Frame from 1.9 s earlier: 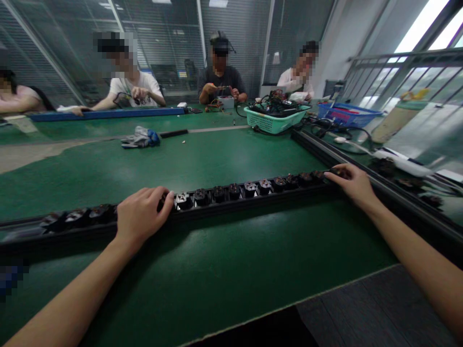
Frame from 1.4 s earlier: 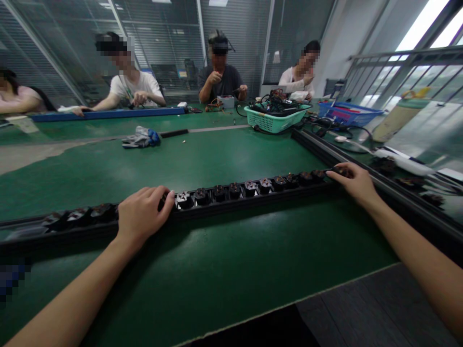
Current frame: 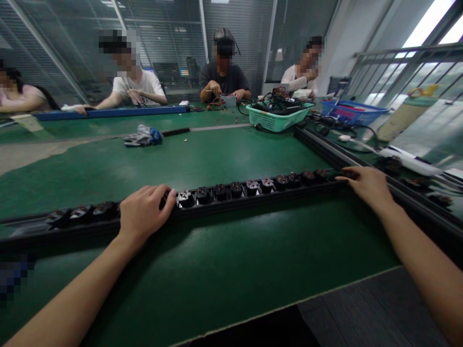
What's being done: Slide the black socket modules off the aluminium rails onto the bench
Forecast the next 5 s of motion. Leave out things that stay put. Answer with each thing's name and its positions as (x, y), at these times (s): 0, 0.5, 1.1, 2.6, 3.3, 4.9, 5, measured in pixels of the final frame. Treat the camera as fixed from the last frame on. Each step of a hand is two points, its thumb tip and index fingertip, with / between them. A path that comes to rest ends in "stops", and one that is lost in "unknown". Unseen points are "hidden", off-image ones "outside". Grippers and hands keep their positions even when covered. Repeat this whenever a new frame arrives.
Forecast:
black socket module: (352, 175) (345, 174) (317, 161) stops
black socket module: (321, 174) (321, 174) (321, 174) (324, 175) (325, 175) hidden (339, 174)
right hand: (336, 171)/(341, 172) (345, 166)/(341, 177) (317, 180)/(317, 174) (316, 176)/(324, 174) (318, 177)/(324, 172) unknown

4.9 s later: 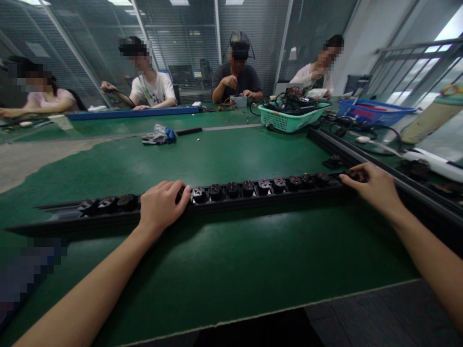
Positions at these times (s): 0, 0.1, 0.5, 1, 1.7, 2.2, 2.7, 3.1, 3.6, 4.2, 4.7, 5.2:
black socket module: hidden (358, 176) (362, 175) (368, 175) (371, 177) (345, 167) (341, 164) stops

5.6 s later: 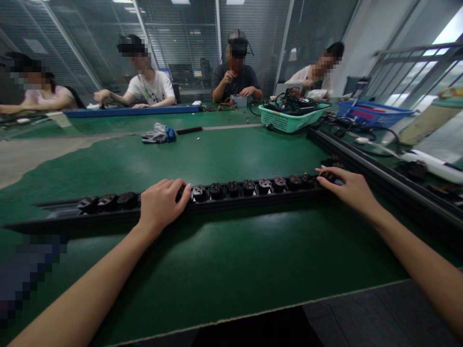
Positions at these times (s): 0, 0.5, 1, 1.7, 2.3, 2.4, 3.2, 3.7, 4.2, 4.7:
black socket module: (328, 177) (329, 177) (330, 176) (331, 176) (334, 176) (334, 176) (337, 175) (338, 176) (340, 176) (342, 175)
right hand: (319, 179)/(316, 172) (321, 179)/(318, 172) (321, 179)/(318, 172) (323, 179)/(319, 173) (325, 178)/(322, 172) (325, 178)/(323, 172) (328, 178)/(326, 171) (328, 178)/(327, 172) stops

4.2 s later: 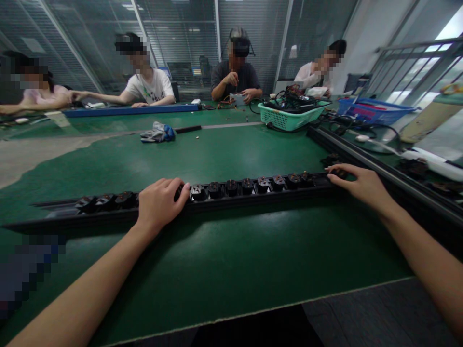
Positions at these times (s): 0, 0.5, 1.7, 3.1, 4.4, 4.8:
black socket module: (339, 174) (341, 173) (345, 173) (351, 173) (358, 172) (360, 173)
right hand: (329, 176)/(327, 172) (331, 177)/(330, 171) (334, 176)/(333, 170) (339, 175)/(340, 172) (343, 175)/(346, 170) (345, 175)/(349, 170)

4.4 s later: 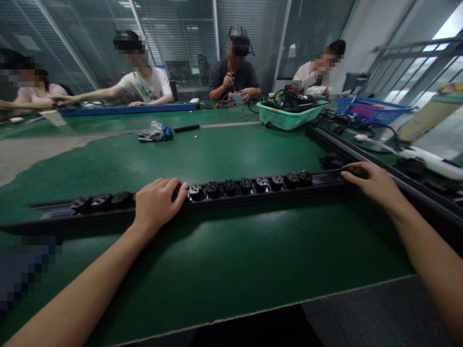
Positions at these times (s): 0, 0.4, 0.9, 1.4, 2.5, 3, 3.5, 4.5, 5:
black socket module: (356, 172) (359, 172) (362, 172) (367, 172) (366, 177) (349, 177) (339, 161) stops
right hand: (342, 174)/(344, 169) (343, 174)/(347, 170) (346, 173)/(350, 169) (350, 173)/(354, 169) (351, 176)/(354, 171) (358, 168)/(359, 183) (355, 165)/(346, 166) (303, 182)/(299, 169) (302, 183)/(299, 171)

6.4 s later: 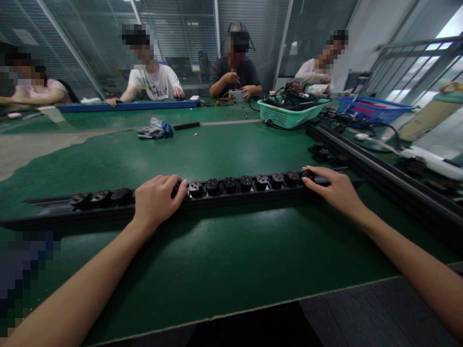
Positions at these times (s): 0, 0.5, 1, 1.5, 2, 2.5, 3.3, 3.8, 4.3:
black socket module: (308, 175) (309, 176) (310, 176) (311, 175) (312, 176) (315, 176) (316, 176) stops
right hand: (304, 180)/(301, 169) (305, 179)/(301, 168) (305, 179)/(301, 168) (306, 179)/(302, 168) (307, 180)/(303, 169) (310, 179)/(306, 170) (311, 179)/(308, 168) stops

